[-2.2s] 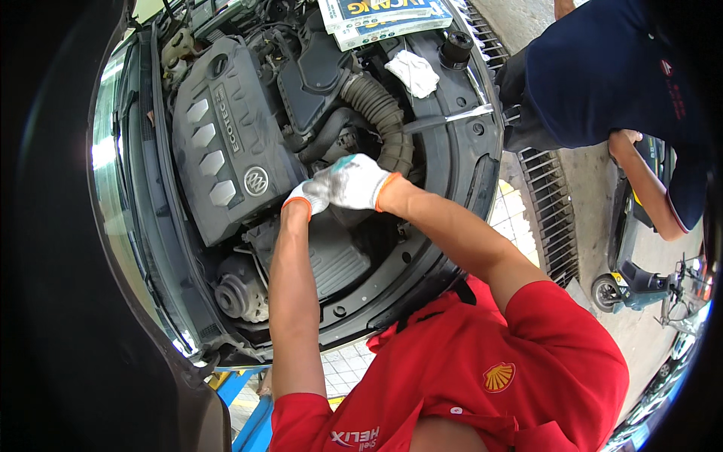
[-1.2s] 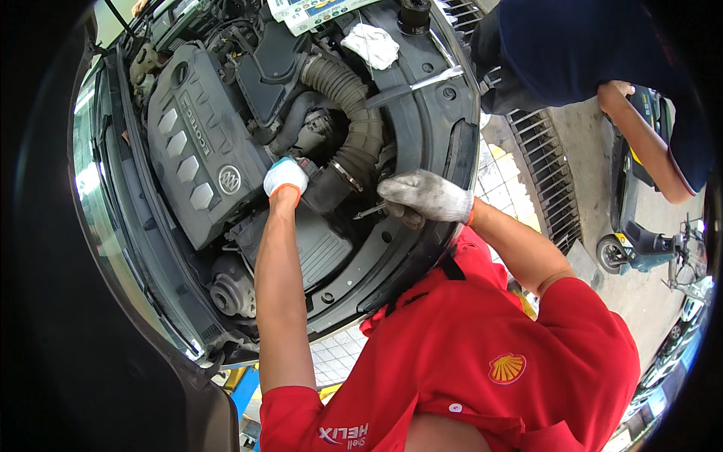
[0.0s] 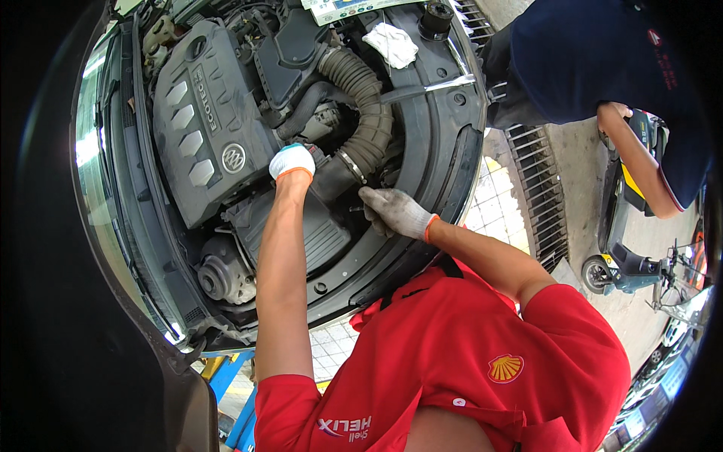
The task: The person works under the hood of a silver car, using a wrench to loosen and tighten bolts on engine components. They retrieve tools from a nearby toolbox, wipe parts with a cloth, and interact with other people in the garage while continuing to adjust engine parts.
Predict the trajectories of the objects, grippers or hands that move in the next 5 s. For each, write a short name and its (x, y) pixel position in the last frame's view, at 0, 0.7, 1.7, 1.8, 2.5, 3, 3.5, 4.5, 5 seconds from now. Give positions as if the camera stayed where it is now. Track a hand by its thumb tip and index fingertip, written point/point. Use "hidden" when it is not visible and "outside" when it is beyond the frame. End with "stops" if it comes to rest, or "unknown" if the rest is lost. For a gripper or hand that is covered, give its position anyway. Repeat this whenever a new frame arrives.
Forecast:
small silver wrench: (359, 208) (340, 211) hidden hidden hidden hidden hidden hidden hidden
left hand: (302, 155)/(300, 155) (348, 233)/(339, 213) (349, 214)/(339, 202) (347, 211)/(336, 199) (352, 213)/(342, 201) (349, 215)/(342, 209) (352, 214)/(349, 210) (355, 211)/(351, 203) (359, 209)/(355, 211)
right hand: (362, 190)/(373, 218) (342, 224)/(344, 212) (342, 211)/(344, 229) (334, 215)/(345, 223) (347, 210)/(340, 215) (345, 201)/(346, 215) (353, 231)/(341, 222) (352, 207)/(345, 217) (355, 210)/(347, 214)

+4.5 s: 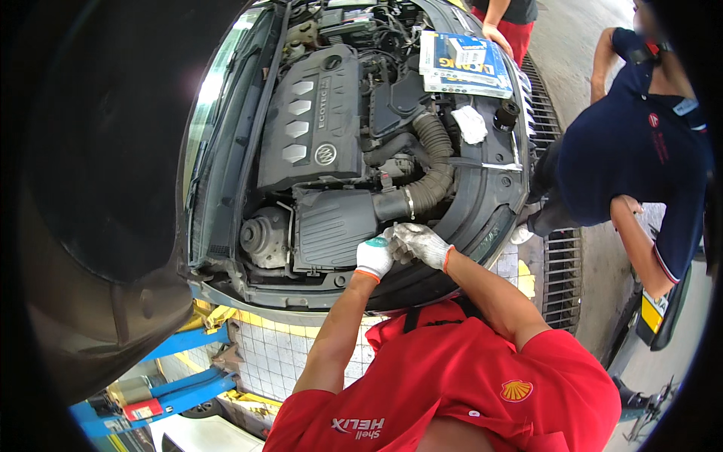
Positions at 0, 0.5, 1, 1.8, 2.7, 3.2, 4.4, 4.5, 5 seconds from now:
small silver wrench: hidden hidden hidden hidden hidden hidden (442, 238) (450, 227) (495, 197)
left hand: (394, 243)/(394, 237) (398, 243)/(394, 244) (396, 240)/(393, 243) (403, 232)/(395, 233) (386, 232)/(381, 224) (387, 238)/(388, 236) (397, 227)/(394, 229) (391, 232)/(389, 235) (392, 232)/(390, 234)
right hand: (396, 230)/(386, 238) (397, 233)/(389, 236) (395, 230)/(387, 232) (403, 213)/(400, 230) (400, 224)/(394, 225) (391, 235)/(394, 250) (443, 247)/(435, 238) (462, 242)/(454, 234) (489, 210)/(485, 215)

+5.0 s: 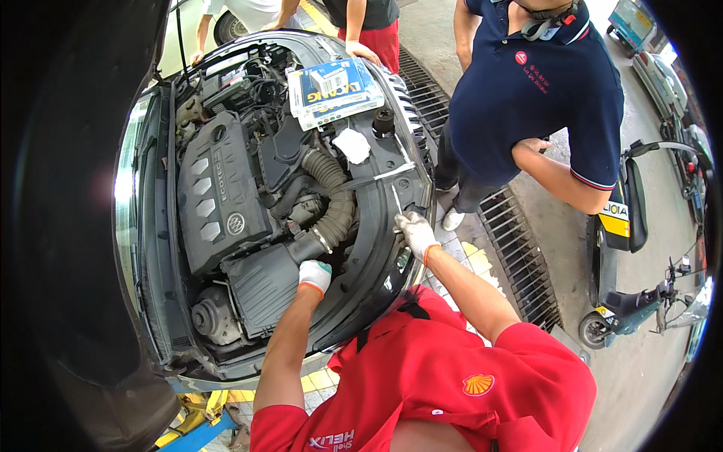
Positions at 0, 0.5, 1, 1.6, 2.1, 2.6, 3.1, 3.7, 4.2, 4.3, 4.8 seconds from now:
left hand: (323, 270)/(322, 273) (322, 273)/(322, 274) (321, 274)/(321, 275) (324, 273)/(324, 275) (326, 271)/(325, 269) (212, 279)/(216, 281) (216, 259)/(225, 278) (212, 257)/(220, 265) stops
right hand: (398, 216)/(397, 221) (400, 216)/(403, 210) (395, 219)/(400, 210) (364, 243)/(366, 232) (341, 248)/(344, 242) (295, 247)/(308, 259) (302, 246)/(305, 252) (308, 251)/(309, 252) (307, 245)/(308, 245) (309, 246)/(312, 247) (304, 239)/(308, 247)

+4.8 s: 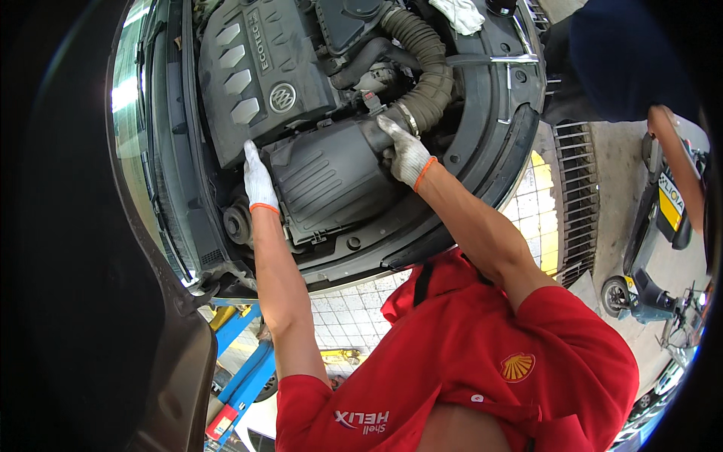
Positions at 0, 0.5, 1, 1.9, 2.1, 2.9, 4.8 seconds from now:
small silver wrench: (508, 87) (508, 87) (508, 87) (508, 87) (508, 87) (508, 87) (524, 138)
left hand: (245, 141)/(253, 150) (256, 150)/(260, 166) (272, 148)/(272, 153) (269, 148)/(270, 153) (266, 146)/(269, 152) (258, 153)/(257, 160) (389, 244)/(374, 228)
right hand: (380, 118)/(381, 127) (371, 132)/(382, 149) (376, 130)/(384, 134) (388, 117)/(389, 126) (393, 136)/(407, 148) (413, 177)/(414, 178) (533, 152)/(531, 144)

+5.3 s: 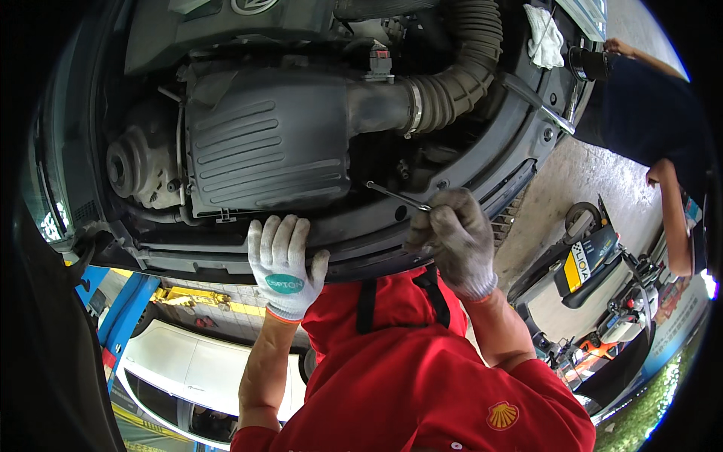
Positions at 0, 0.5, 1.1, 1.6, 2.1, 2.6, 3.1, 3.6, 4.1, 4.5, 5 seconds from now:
small silver wrench: (402, 199) (384, 201) (384, 206) (364, 212) hidden hidden hidden hidden hidden hidden hidden
left hand: (325, 249)/(305, 221) (324, 248)/(304, 219) (319, 248)/(304, 219) (319, 245)/(301, 217) (312, 215)/(312, 193) (331, 183)/(336, 176) (326, 186)/(335, 176) (327, 181)/(333, 172) (327, 178)/(333, 166) (325, 177)/(335, 171) (323, 176)/(337, 171)
right hand: (438, 209)/(430, 204) (404, 199)/(395, 195) (403, 207)/(394, 203) (385, 204)/(359, 203) (368, 171)/(346, 195) (343, 179)/(348, 164) (324, 187)/(338, 177) (330, 169)/(331, 186) (307, 167)/(314, 177) (304, 179)/(317, 166) (303, 177)/(315, 162)

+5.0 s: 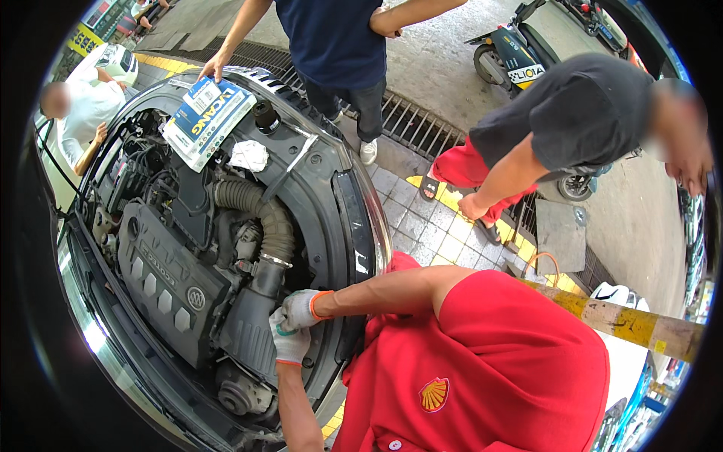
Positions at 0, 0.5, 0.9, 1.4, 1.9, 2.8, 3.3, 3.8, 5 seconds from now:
left hand: (301, 319)/(298, 311) (307, 322)/(307, 313) (318, 313)/(312, 309) (301, 313)/(299, 314) (304, 305)/(300, 309) (299, 306)/(298, 301) (303, 302)/(303, 302) (310, 309)/(307, 304) (309, 286)/(304, 289)
right hand: (285, 330)/(291, 319) (288, 336)/(289, 328) (284, 323)/(293, 317) (438, 278)/(441, 271) (521, 420)/(526, 414) (336, 303)/(337, 291) (286, 325)/(291, 312) (311, 314)/(301, 317) (301, 282)/(302, 280)

